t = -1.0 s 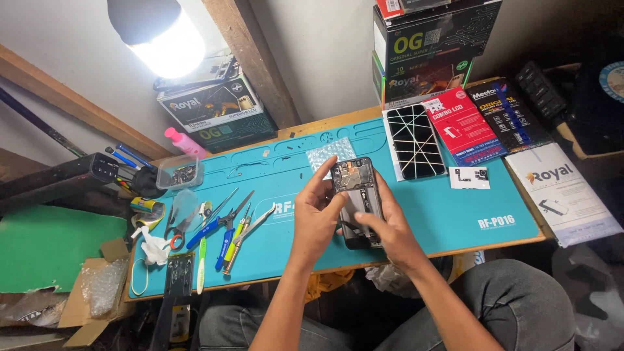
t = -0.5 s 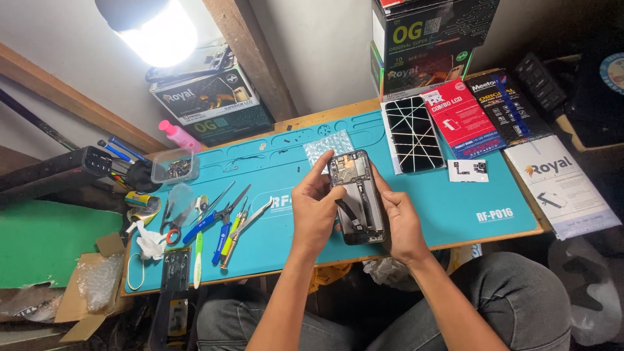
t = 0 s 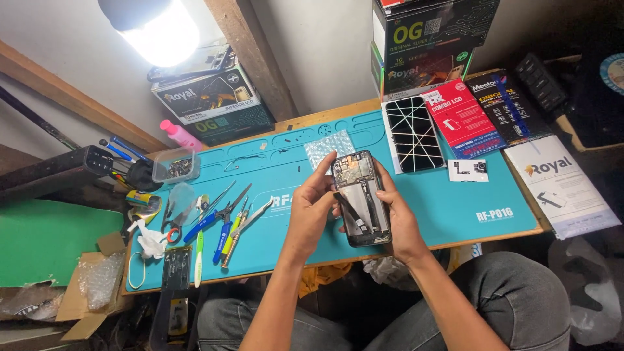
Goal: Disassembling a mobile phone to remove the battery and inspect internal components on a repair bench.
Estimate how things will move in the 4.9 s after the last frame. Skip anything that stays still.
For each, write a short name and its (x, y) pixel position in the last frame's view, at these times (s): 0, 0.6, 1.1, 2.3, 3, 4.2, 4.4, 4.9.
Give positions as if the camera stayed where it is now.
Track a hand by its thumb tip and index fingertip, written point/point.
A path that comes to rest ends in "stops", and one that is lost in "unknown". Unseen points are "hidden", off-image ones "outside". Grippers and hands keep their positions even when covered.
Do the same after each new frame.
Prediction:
opened black smartphone: (362, 199) (360, 197) (363, 195) (359, 200) (360, 199) (375, 193) stops
left hand: (339, 200)/(336, 151) (351, 197)/(338, 167) (351, 230)/(347, 224) (337, 198)/(341, 156) (343, 199)/(343, 153) (360, 192)/(365, 186) (356, 191)/(364, 184) (360, 196)/(365, 188)
right hand: (375, 193)/(367, 155) (374, 194)/(362, 171) (336, 215)/(360, 161) (338, 221)/(350, 171) (344, 217)/(356, 168) (353, 210)/(372, 169) stops

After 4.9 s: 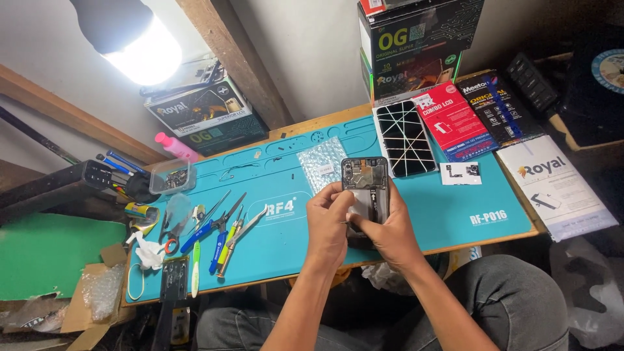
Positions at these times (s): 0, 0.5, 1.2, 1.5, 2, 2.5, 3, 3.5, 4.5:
left hand: (353, 202)/(357, 194) (345, 196)/(351, 191) (349, 200)/(356, 189) (348, 205)/(341, 168) (344, 207)/(336, 161) (343, 206)/(338, 160) (339, 205)/(338, 160) (344, 211)/(340, 161) (342, 204)/(340, 161)
right hand: (343, 216)/(361, 174) (343, 215)/(359, 176) (343, 217)/(361, 178) (340, 214)/(352, 182) (346, 220)/(353, 184) (344, 221)/(354, 180) (343, 222)/(352, 180) stops

